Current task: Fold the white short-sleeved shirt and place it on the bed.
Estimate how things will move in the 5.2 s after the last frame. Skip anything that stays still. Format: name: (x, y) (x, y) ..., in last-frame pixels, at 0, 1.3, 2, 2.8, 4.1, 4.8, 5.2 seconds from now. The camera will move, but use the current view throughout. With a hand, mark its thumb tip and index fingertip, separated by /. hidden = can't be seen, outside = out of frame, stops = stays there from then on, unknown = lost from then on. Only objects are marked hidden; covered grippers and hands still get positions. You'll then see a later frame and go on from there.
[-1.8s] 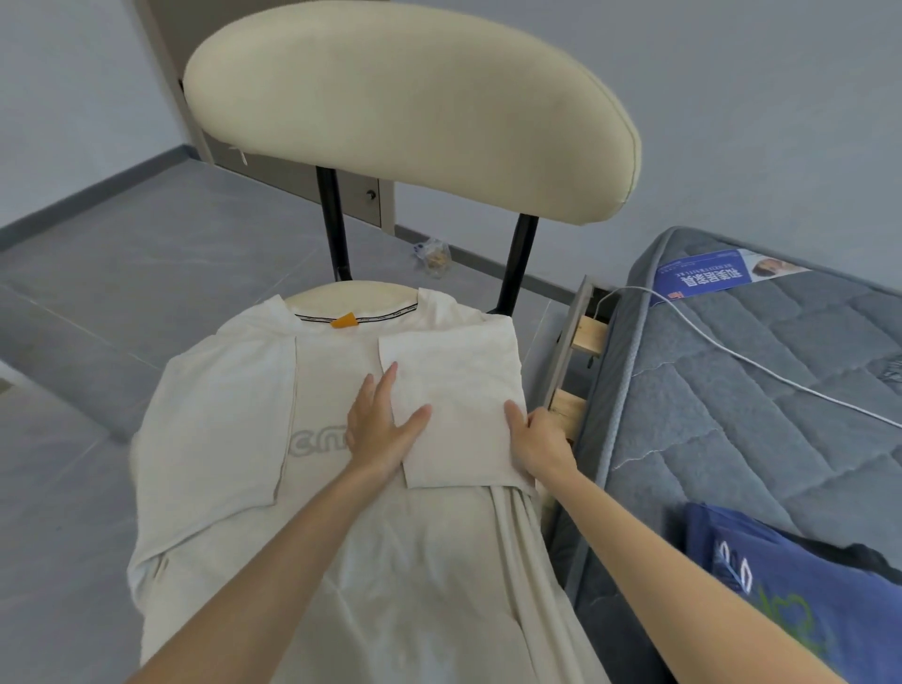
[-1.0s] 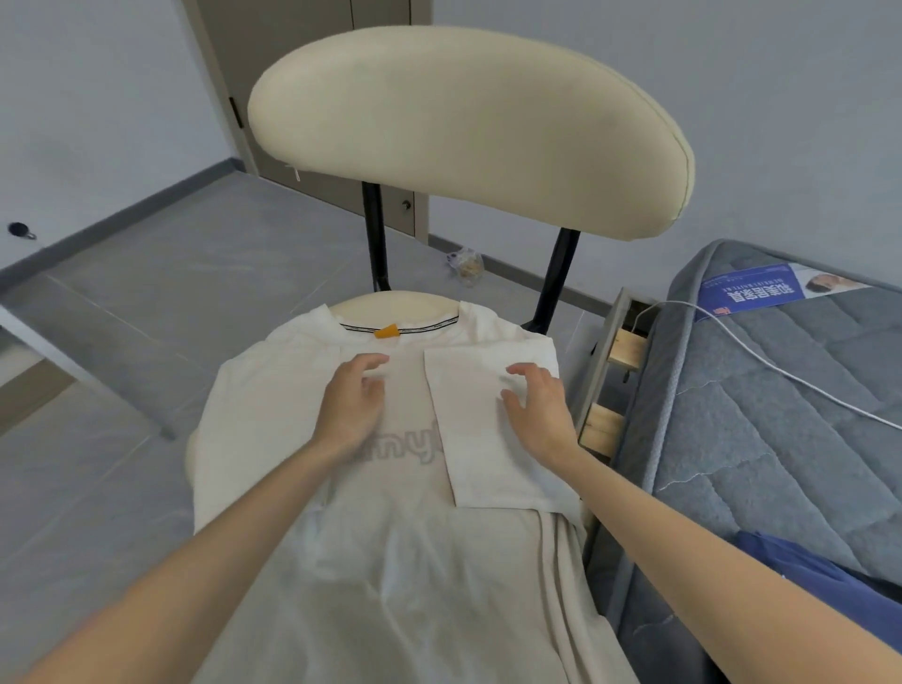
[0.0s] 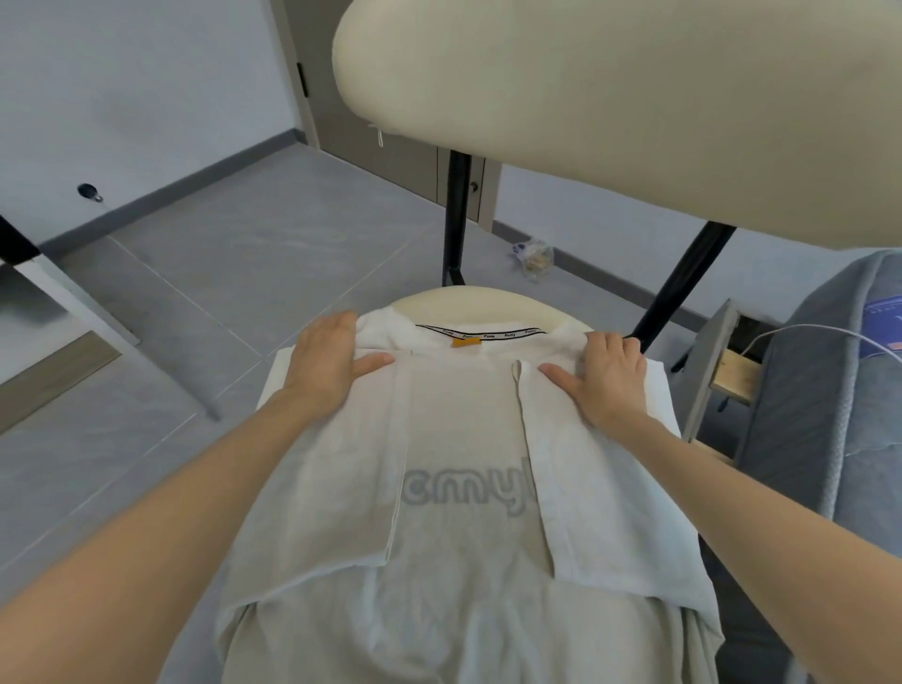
white short-sleeved shirt: (465, 515) (480, 614) outside outside (493, 596) (507, 640) (504, 683)
left hand: (392, 350)/(354, 332) (343, 374)/(318, 369) (355, 639)/(372, 569) outside (533, 481)/(531, 430) (495, 501)/(498, 451) (303, 545)/(256, 496)
right hand: (545, 359)/(585, 344) (677, 423)/(688, 391) (676, 648)/(696, 611) outside (721, 463)/(703, 475) (726, 548)/(741, 525) (601, 570)/(595, 513)

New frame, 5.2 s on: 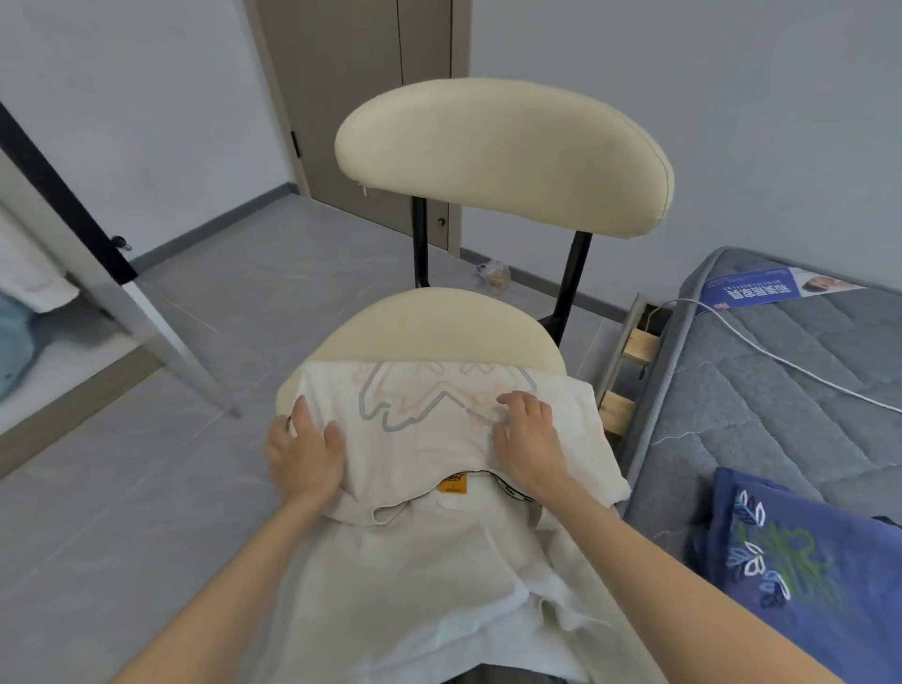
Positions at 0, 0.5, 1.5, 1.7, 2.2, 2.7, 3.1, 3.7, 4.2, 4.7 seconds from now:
white short-sleeved shirt: (451, 494) (435, 499) (439, 491) (450, 487) (449, 429) (437, 355) (444, 386) stops
left hand: (329, 426)/(298, 403) (271, 427)/(276, 443) (333, 395)/(355, 353) (344, 377)/(352, 361) (344, 315)/(349, 314) (342, 232)/(347, 230) (354, 303)/(353, 302) (393, 398)/(383, 423) (491, 419)/(483, 402) (475, 408)/(474, 417)
right hand: (502, 422)/(501, 396) (443, 437)/(436, 402) (504, 404)/(511, 361) (525, 386)/(524, 369) (530, 319)/(532, 324) (535, 243)/(536, 242) (562, 311)/(561, 312) (544, 405)/(574, 396) (546, 414)/(544, 399) (547, 400)/(549, 400)

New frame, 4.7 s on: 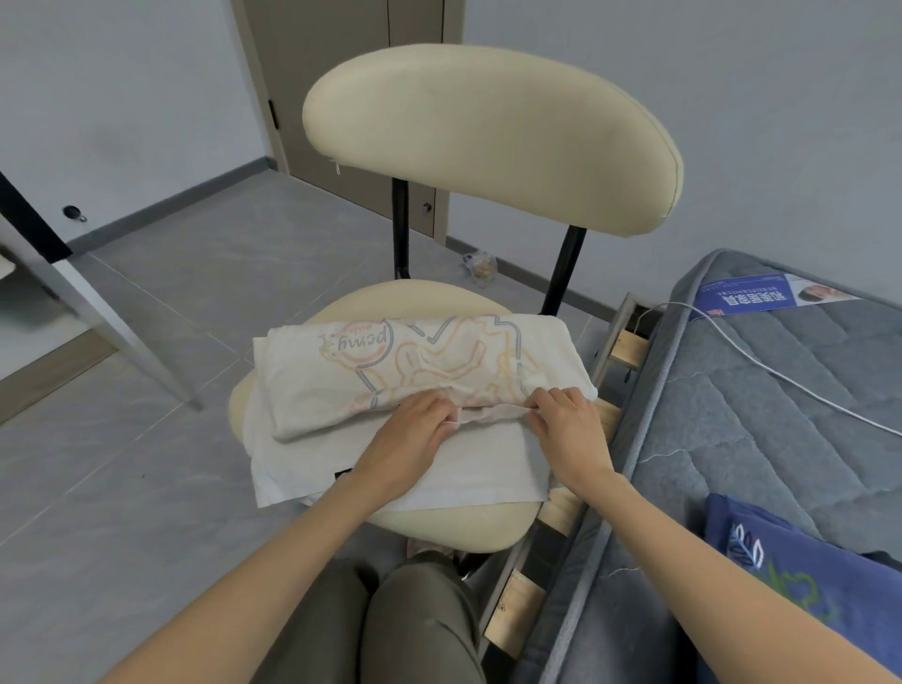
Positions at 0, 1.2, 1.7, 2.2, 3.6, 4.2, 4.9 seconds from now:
white short-sleeved shirt: (423, 398) (424, 396) (426, 372) (420, 382) (422, 391) stops
left hand: (452, 421)/(450, 430) (328, 389)/(382, 357) (325, 331)/(372, 296) (300, 384)/(352, 359) (373, 389)/(391, 331) (336, 310)/(335, 301) (417, 337)/(421, 317)
right hand: (532, 412)/(533, 412) (498, 403)/(481, 377) (531, 350)/(515, 331) (540, 426)/(518, 394) (472, 390)/(459, 355) (444, 355)/(450, 328) (497, 346)/(511, 325)

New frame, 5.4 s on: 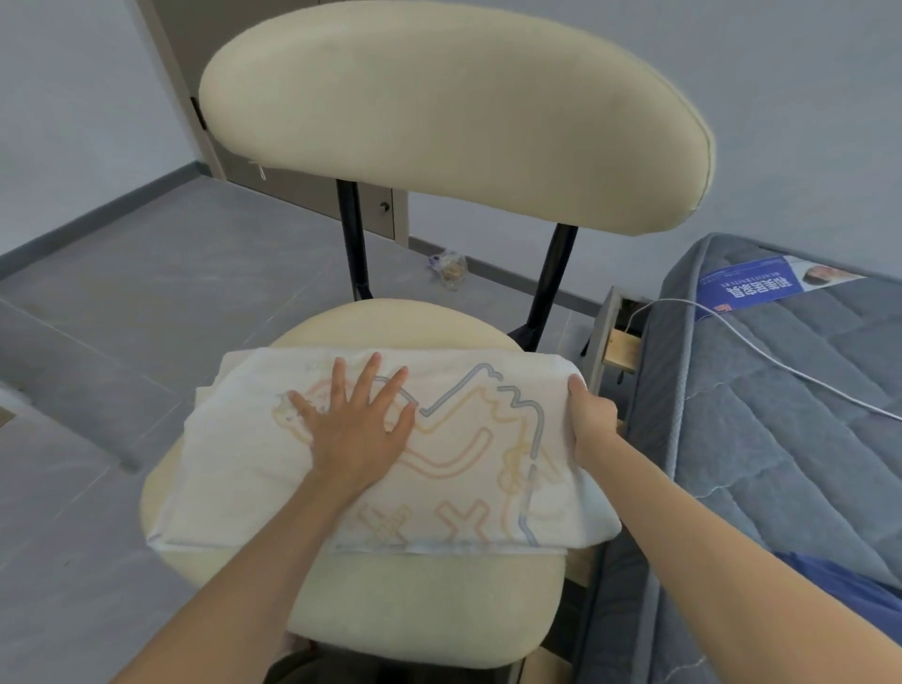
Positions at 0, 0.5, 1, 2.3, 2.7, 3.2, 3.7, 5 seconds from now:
white short-sleeved shirt: (395, 451) (395, 451) (395, 451) (387, 459) (335, 453) (385, 452) (391, 461) (386, 453)
left hand: (409, 401)/(402, 362) (403, 400)/(400, 362) (349, 426)/(349, 387) (223, 420)/(201, 423) (75, 400)/(55, 388) (377, 427)/(374, 356) (349, 589)/(339, 461) (253, 534)/(290, 469)
right hand: (572, 379)/(566, 399) (602, 395)/(591, 380) (453, 441)/(453, 403) (362, 500)/(354, 444) (282, 520)/(260, 469) (466, 448)/(461, 419) (406, 425)/(418, 442) (375, 426)/(406, 427)

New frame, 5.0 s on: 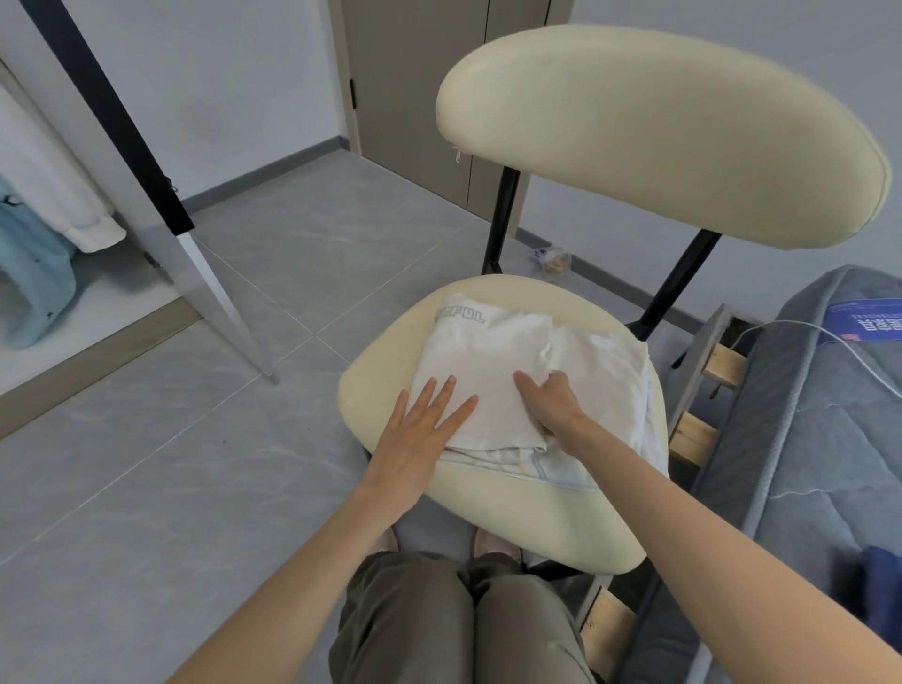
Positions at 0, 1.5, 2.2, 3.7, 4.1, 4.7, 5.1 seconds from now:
white short-sleeved shirt: (528, 392) (474, 386) (539, 388) (544, 397) (544, 394) (541, 397) (548, 406)
left hand: (424, 428)/(467, 383) (429, 312)/(440, 310) (523, 381)/(524, 340) (515, 387)/(497, 353) (517, 388)/(492, 353) (513, 365)/(488, 379) (520, 366)/(507, 370)
right hand: (520, 370)/(537, 380) (551, 351)/(546, 325) (584, 401)/(583, 397) (593, 385)/(611, 365) (595, 379)/(604, 371) (582, 380)/(581, 385) (589, 380)/(590, 375)

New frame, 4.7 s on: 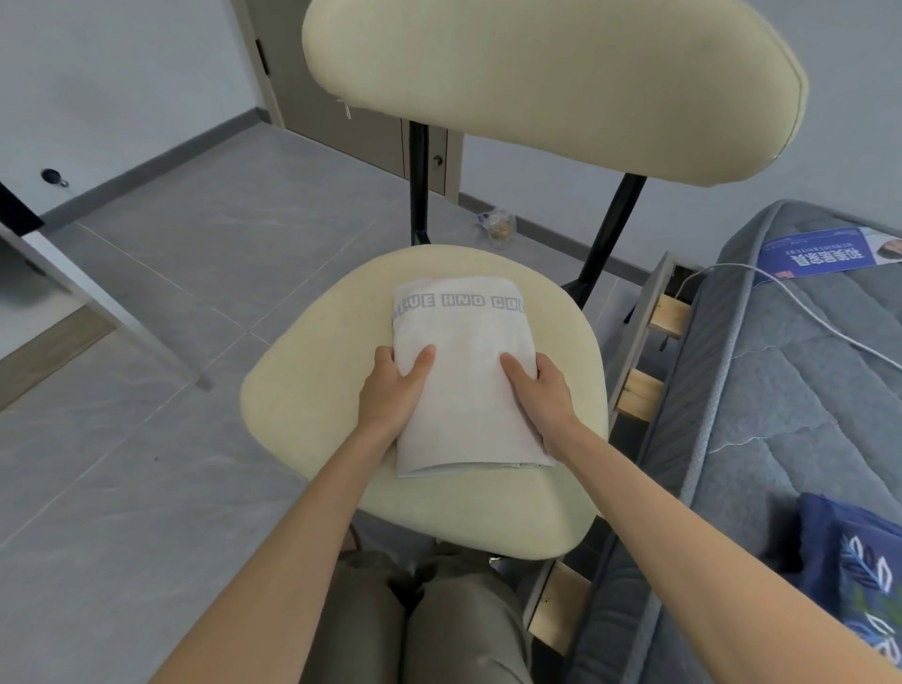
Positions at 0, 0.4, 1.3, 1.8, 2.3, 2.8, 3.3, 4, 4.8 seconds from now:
white short-sleeved shirt: (467, 377) (470, 387) outside outside outside outside outside outside outside
stack of folded blue and black clothes: (854, 564) (854, 564) (854, 564) (854, 564) (854, 564) (854, 564) (854, 564) outside outside
left hand: (430, 346)/(408, 364) (432, 348)/(423, 353) outside outside outside outside outside outside outside
right hand: (508, 353)/(511, 358) (510, 354)/(515, 347) outside outside outside outside outside outside outside

